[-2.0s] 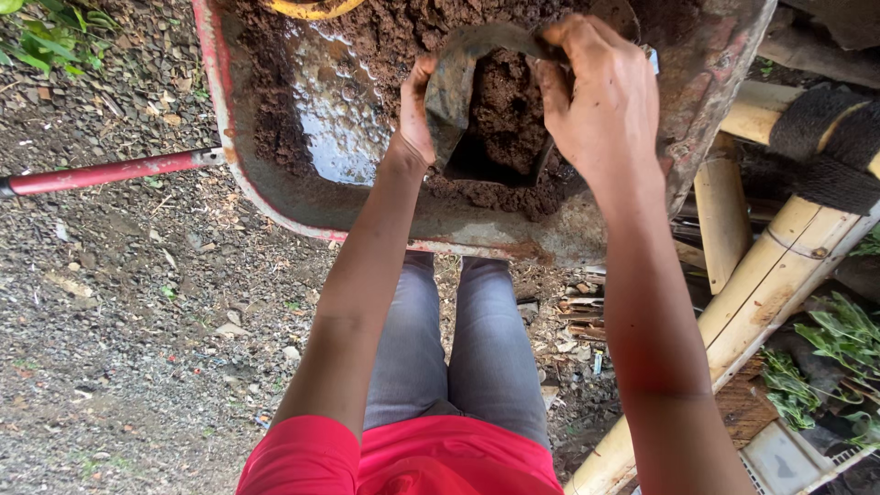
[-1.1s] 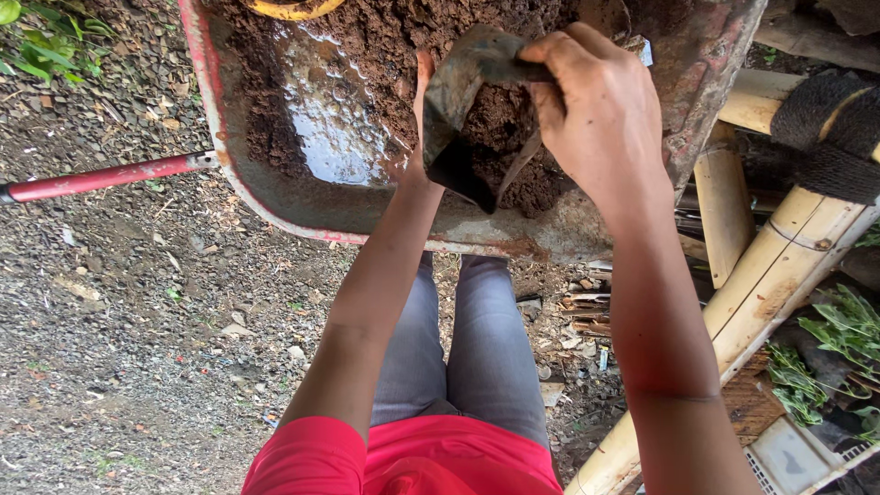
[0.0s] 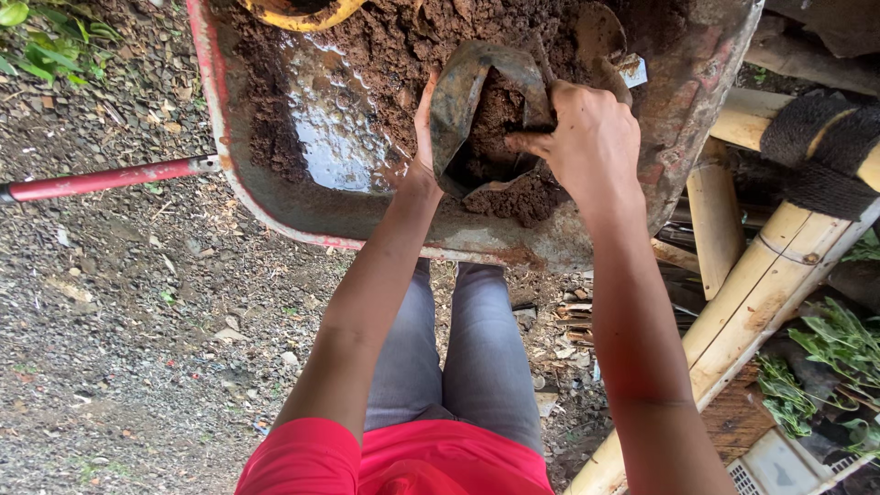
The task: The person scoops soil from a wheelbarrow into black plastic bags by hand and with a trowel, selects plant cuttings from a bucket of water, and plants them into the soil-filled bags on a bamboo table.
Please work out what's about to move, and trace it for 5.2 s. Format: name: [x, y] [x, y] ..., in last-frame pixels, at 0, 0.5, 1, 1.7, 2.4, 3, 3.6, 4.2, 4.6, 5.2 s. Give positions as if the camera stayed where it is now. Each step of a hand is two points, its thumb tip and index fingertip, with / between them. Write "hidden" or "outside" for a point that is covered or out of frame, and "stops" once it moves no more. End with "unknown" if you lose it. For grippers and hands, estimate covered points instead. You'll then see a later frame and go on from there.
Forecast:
black plastic bag of soil: [490, 117] [484, 122] [488, 130] [485, 140] [475, 117] [488, 117] [505, 133] [645, 220] [812, 336] outside
left hand: [428, 71]/[481, 72] [424, 75]/[457, 70] [433, 111]/[450, 111] [434, 67]/[496, 74] [419, 74]/[486, 57] [425, 74]/[484, 64] [432, 78]/[472, 85] [496, 138]/[612, 121] [684, 251]/[755, 175] outside
right hand: [504, 143]/[563, 117] [493, 141]/[553, 77] [563, 133]/[566, 124] [497, 99]/[501, 82] [487, 166]/[529, 27] [510, 129]/[576, 44] [584, 112]/[590, 100] [789, 298]/[764, 255] outside [804, 405]/[876, 353]

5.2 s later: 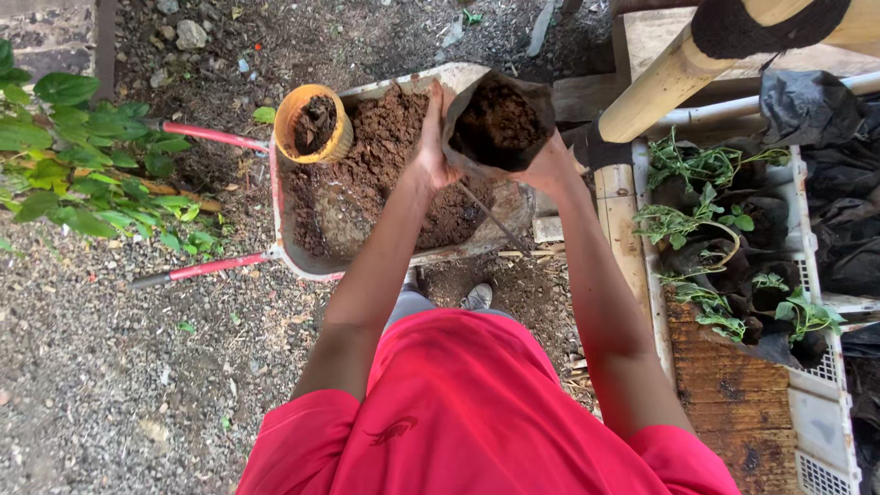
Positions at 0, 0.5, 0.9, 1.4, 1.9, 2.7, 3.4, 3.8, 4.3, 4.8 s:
black plastic bag of soil: [498, 125] [498, 109] [494, 111] [433, 121] [398, 135] [515, 148] [695, 426] outside outside [732, 443]
left hand: [428, 82]/[480, 104] [442, 90]/[467, 96] [447, 86]/[458, 87] [382, 117]/[439, 114] [338, 127]/[370, 117] [465, 118]/[485, 116] [655, 359]/[668, 356] outside [778, 463]/[787, 468] [718, 411]/[732, 408]
right hand: [491, 164]/[493, 131] [488, 179]/[527, 86] [477, 147]/[503, 89] [438, 163]/[459, 88] [416, 170]/[411, 111] [479, 171]/[482, 149] [641, 431]/[720, 454] outside outside [734, 447]/[729, 441]

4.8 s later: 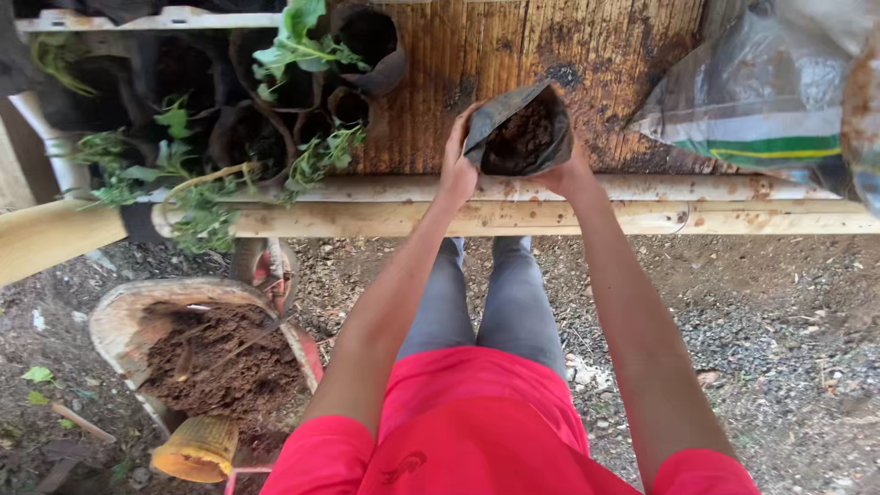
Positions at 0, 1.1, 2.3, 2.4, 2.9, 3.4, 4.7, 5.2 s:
black plastic bag of soil: [520, 132] [504, 143] [526, 173] [526, 173] [526, 173] [526, 173] hidden hidden
left hand: [481, 131]/[482, 105] [471, 162]/[461, 155] [562, 216]/[572, 168] [563, 219]/[571, 172] [519, 205]/[524, 160] [712, 273]/[742, 245] outside outside
right hand: [516, 152]/[527, 114] [540, 133]/[547, 142] [624, 201]/[660, 150] [644, 203]/[681, 153] [610, 186]/[640, 134] [749, 293]/[804, 274] outside outside

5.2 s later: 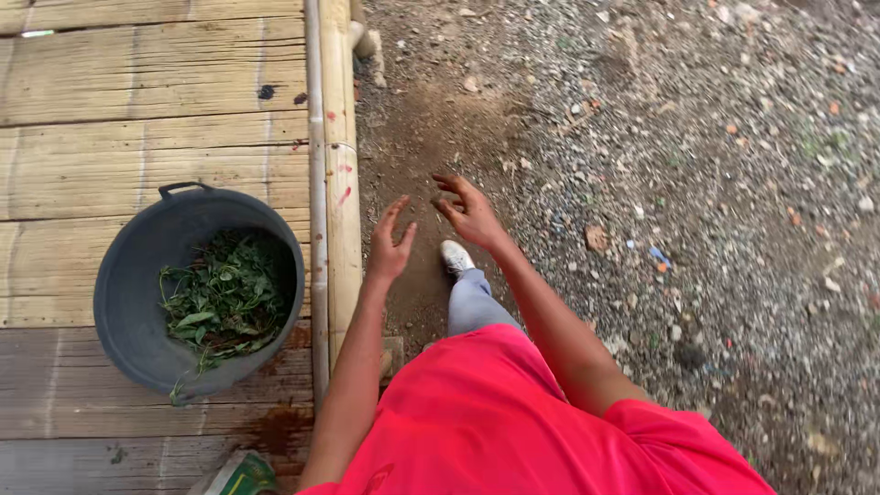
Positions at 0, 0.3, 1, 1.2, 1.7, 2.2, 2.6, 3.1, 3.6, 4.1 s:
leafy plant cutting: hidden hidden hidden hidden hidden hidden hidden hidden [190, 318] [207, 301]
left hand: [415, 223]/[407, 195] [338, 171]/[319, 154] [235, 305]/[216, 311] [207, 308]/[193, 309] [236, 307]/[235, 308] [233, 317]/[204, 337] [253, 318]/[236, 336] [228, 320]/[222, 330] [211, 310]/[204, 305] [232, 291]/[223, 290]
right hand: [436, 201]/[435, 177] [347, 137]/[331, 117] [194, 258]/[189, 259] [183, 253]/[181, 255] [236, 272]/[236, 277] [233, 285]/[211, 285] [234, 286]/[216, 288] [241, 288]/[225, 291] [207, 284]/[190, 292] [203, 288]/[206, 292]

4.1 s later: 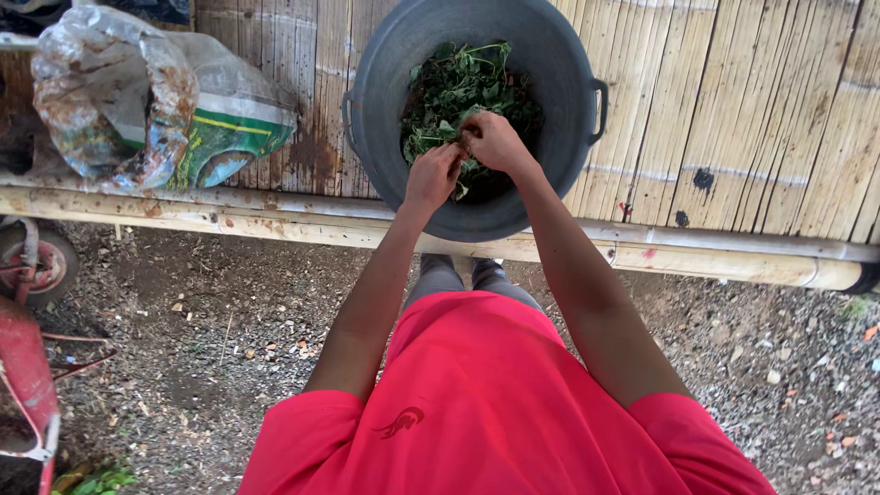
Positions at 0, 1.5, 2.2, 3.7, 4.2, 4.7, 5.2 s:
leafy plant cutting: [451, 133] [466, 111] [468, 111] [331, 239] [169, 436] [94, 446] outside
left hand: [458, 161]/[461, 153] [445, 158]/[446, 152] [476, 130]/[479, 117] [332, 299]/[307, 281] [225, 472]/[191, 472] [137, 477]/[101, 481] [5, 452]/outside
right hand: [467, 133]/[462, 130] [519, 114]/[518, 108] [503, 149]/[490, 132] [362, 259]/[349, 254] [217, 421]/[200, 433] [138, 430]/[116, 444] outside

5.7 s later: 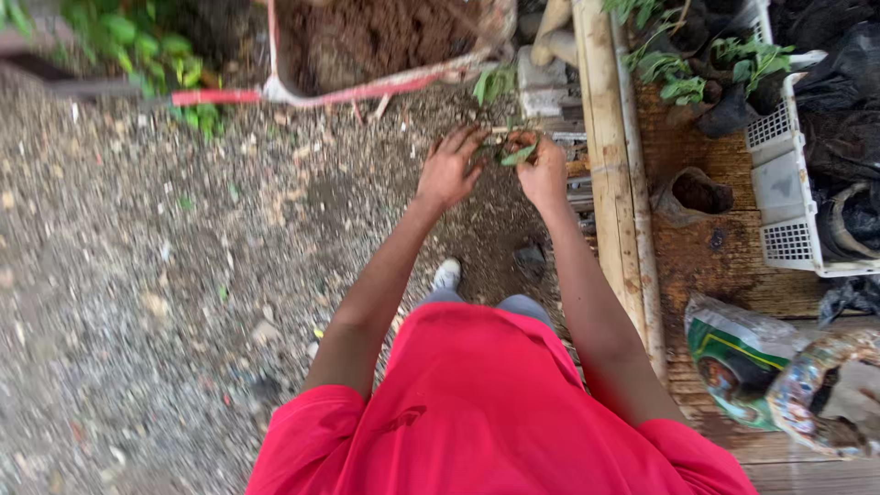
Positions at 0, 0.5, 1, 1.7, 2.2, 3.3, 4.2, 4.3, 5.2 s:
black plastic bag of soil: [692, 197] [692, 197] [692, 197] [688, 199] [684, 201] [683, 201] [672, 204] [672, 204] [664, 212]
leafy plant cutting: [506, 118] [645, 58] [819, 235] [741, 193] [716, 203] [718, 213] [701, 194] [703, 195] [673, 199]
left hand: [483, 163]/[484, 129] [601, 105]/[619, 71] [732, 207]/[771, 197] [696, 182]/[713, 171] [690, 185]/[700, 181] stops
right hand: [519, 154]/[513, 140] [638, 90]/[644, 72] [784, 244]/[794, 241] [725, 201]/[729, 201] [694, 201]/[698, 205] [694, 205]/[698, 204] [684, 212]/[685, 216] [681, 214]/[682, 218] [652, 219]/[650, 220]

